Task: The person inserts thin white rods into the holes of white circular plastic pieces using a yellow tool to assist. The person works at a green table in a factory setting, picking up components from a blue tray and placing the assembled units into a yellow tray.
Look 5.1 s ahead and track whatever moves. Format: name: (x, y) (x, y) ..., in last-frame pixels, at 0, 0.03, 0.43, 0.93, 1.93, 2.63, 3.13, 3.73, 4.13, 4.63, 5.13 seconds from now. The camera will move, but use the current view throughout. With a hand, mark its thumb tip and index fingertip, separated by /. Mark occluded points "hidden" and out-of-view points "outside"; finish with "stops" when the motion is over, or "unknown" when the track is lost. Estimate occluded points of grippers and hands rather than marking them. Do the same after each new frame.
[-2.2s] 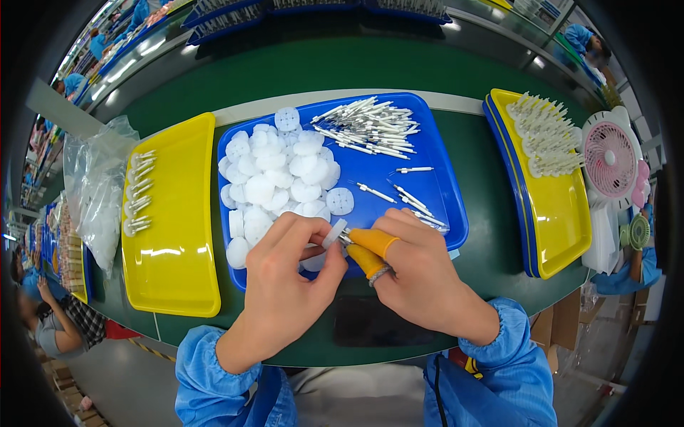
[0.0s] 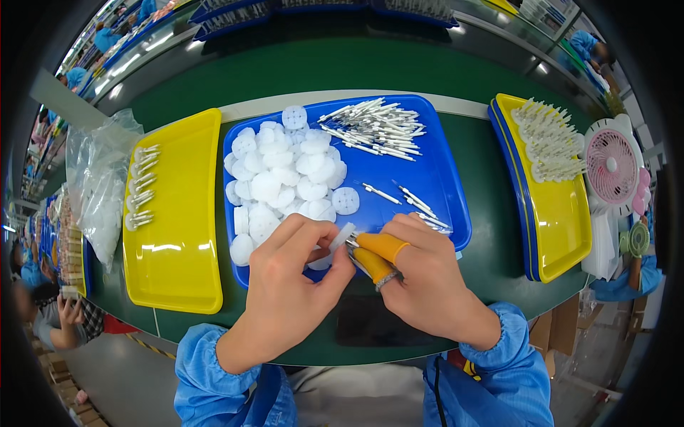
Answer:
white round plastic disc: (342, 237) (342, 237) (316, 229) (133, 240) stops
white round plastic disc: hidden hidden hidden hidden (268, 220) (348, 229) (353, 242) (343, 228) (342, 231) stops
thin white rod: (356, 241) (356, 241) (351, 243) (146, 235) hidden hidden hidden hidden hidden hidden hidden
thin white rod: hidden hidden hidden (387, 178) (372, 231) (371, 236) (363, 247) (367, 251) (369, 253) (367, 258) hidden
thin white rod: hidden hidden hidden hidden hidden hidden hidden (410, 194) (411, 191) (367, 239) (362, 235)
left hand: (343, 250)/(337, 235) (343, 251)/(337, 236) (323, 239)/(318, 227) (133, 244)/(130, 245) (271, 236)/(266, 214) (346, 241)/(341, 230) (350, 256)/(347, 240) (340, 242)/(337, 222) (344, 242)/(343, 222) (339, 241)/(340, 226) (346, 246)/(337, 236)
right hand: (381, 279)/(373, 260) (380, 280)/(373, 262) (377, 243)/(360, 229) (410, 199)/(404, 185) (389, 252)/(374, 220) (398, 271)/(386, 244) (386, 270)/(372, 247) (434, 219)/(426, 204) (433, 207)/(423, 195) (398, 267)/(378, 238) (395, 260)/(369, 231)

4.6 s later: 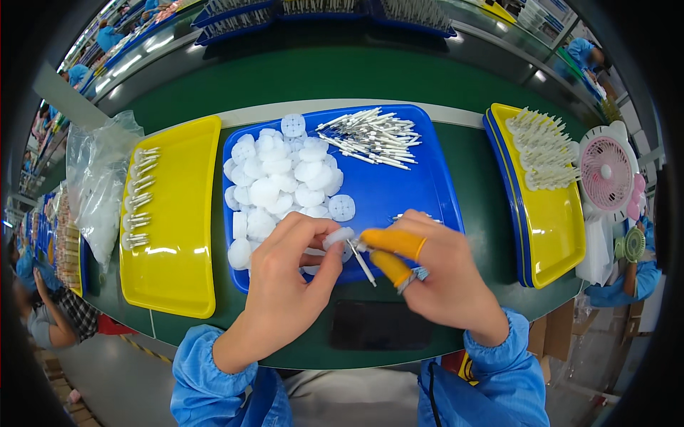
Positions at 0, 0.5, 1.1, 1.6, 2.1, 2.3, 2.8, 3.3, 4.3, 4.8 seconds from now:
thin white rod: (362, 264) hidden hidden (359, 267) (362, 277) (364, 270) (361, 268) (357, 267) (342, 281) (356, 279)
thin white rod: (362, 246) (357, 241) (352, 249) (362, 264) (368, 276) (370, 268) (365, 266) (360, 265) (359, 278) (365, 274)
thin white rod: hidden hidden hidden (415, 218) (355, 249) (363, 248) (355, 252) (363, 260) (366, 270) (374, 270)
left hand: (335, 247)/(336, 232) (341, 252)/(333, 242) (341, 260)/(340, 244) (335, 249)/(333, 239) (337, 252)/(338, 240) (338, 252)/(336, 239) (343, 258)/(336, 245) (338, 254)/(335, 235) (337, 246)/(336, 239) (338, 255)/(341, 239)
right hand: (392, 273)/(373, 244) (390, 266)/(364, 238) (372, 281)/(362, 260) (441, 231)/(431, 218) (396, 288)/(365, 256) (401, 280)/(375, 246) (380, 292)/(370, 266) (408, 232)/(393, 215) (397, 283)/(379, 250) (400, 284)/(375, 252)

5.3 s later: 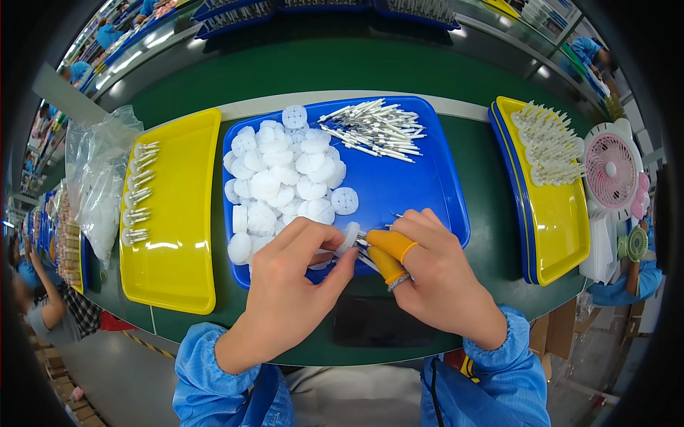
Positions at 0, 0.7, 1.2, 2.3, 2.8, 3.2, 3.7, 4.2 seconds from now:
white round plastic disc: (348, 238) (343, 240) (245, 191) (126, 252) stops
white round plastic disc: hidden hidden hidden hidden hidden (318, 171) (346, 230) (350, 235)
thin white rod: (362, 242) (352, 243) (282, 198) hidden hidden hidden hidden hidden
thin white rod: hidden hidden hidden hidden (404, 225) (399, 229) (363, 245) (363, 242)
left hand: (347, 252)/(340, 240) (342, 258)/(336, 242) (250, 205)/(242, 194) (127, 263)/(115, 256) (320, 218)/(319, 194) (313, 188)/(309, 172) (339, 243)/(341, 221) (346, 248)/(343, 236)
right hand: (393, 279)/(379, 250) (372, 263)/(357, 245) (448, 223)/(439, 214) (437, 230)/(433, 220) (424, 242)/(407, 220) (412, 248)/(401, 222) (392, 275)/(369, 238) (388, 280)/(375, 249)

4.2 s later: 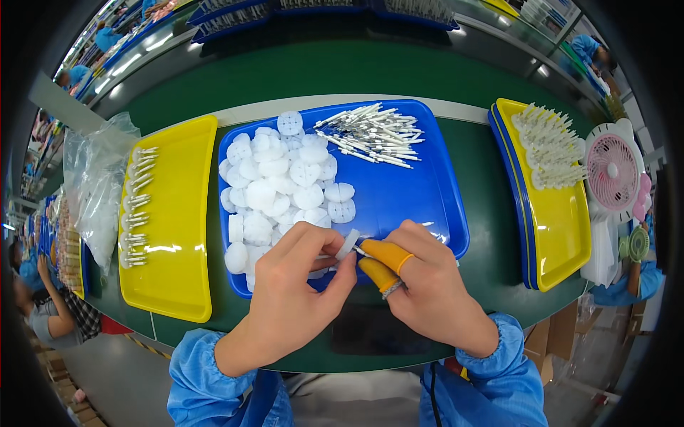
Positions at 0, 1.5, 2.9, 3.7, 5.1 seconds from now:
thin white rod: (361, 251) (369, 276) hidden (368, 267) hidden
thin white rod: hidden (359, 252) (365, 243) (370, 263) hidden
thin white rod: hidden (398, 211) (398, 211) (398, 211) (363, 260)
left hand: (344, 257)/(341, 245) (342, 252)/(344, 234) (341, 255)/(335, 241) (342, 257)/(341, 243) (354, 271)/(349, 257)
right hand: (386, 289)/(373, 258) (395, 288)/(369, 257) (396, 277)/(375, 243) (391, 249)/(394, 237) (389, 292)/(375, 267)

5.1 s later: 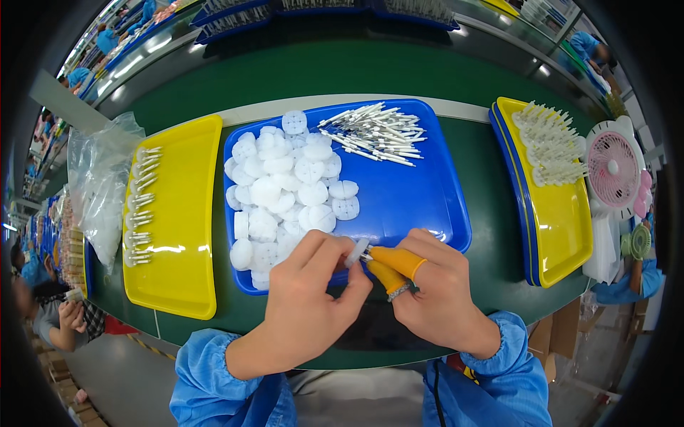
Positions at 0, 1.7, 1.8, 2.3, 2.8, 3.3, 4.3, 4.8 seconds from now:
white round plastic disc: (356, 252) (345, 237) (344, 238) (322, 233) (120, 286) (132, 289) (130, 283) (130, 283)
thin white rod: hidden (361, 241) (360, 242) (362, 247) (149, 270) (149, 283) hidden hidden
thin white rod: hidden hidden hidden hidden hidden (409, 182) (379, 239) (377, 236)
left hand: (357, 266)/(353, 252) (346, 251)/(342, 238) (347, 251)/(342, 238) (330, 240)/(324, 227) (137, 274)/(132, 273) (137, 289)/(132, 294) (355, 240)/(355, 219) (356, 246)/(348, 228)
right hand: (392, 287)/(378, 262) (389, 276)/(376, 254) (390, 277)/(377, 257) (378, 232)/(367, 219) (423, 175)/(417, 162) (427, 194)/(418, 176) (402, 270)/(381, 234) (406, 271)/(389, 239)

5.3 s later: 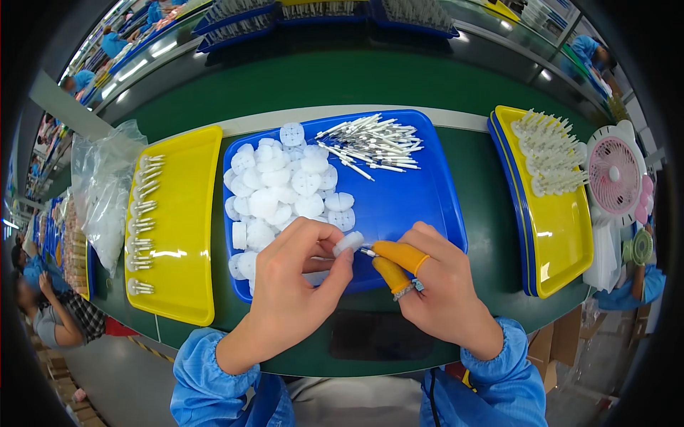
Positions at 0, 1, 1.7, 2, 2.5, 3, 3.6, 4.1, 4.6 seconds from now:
thin white rod: (369, 252) (367, 263) (364, 269) (366, 268) (369, 274) (368, 273) (367, 273) (363, 281) hidden
thin white rod: hidden hidden (404, 227) (403, 231) (367, 254) (358, 260) (372, 271) (369, 279) hidden
thin white rod: hidden hidden (408, 204) (408, 204) (408, 204) (408, 204) (405, 208) (357, 257) (357, 257)
right hand: (398, 287)/(380, 254) (392, 216)/(385, 202) (429, 234)/(409, 215) (433, 242)/(411, 225) (401, 286)/(373, 251) (385, 293)/(368, 268) (425, 219)/(412, 202) (395, 288)/(367, 259) (383, 291)/(365, 263)

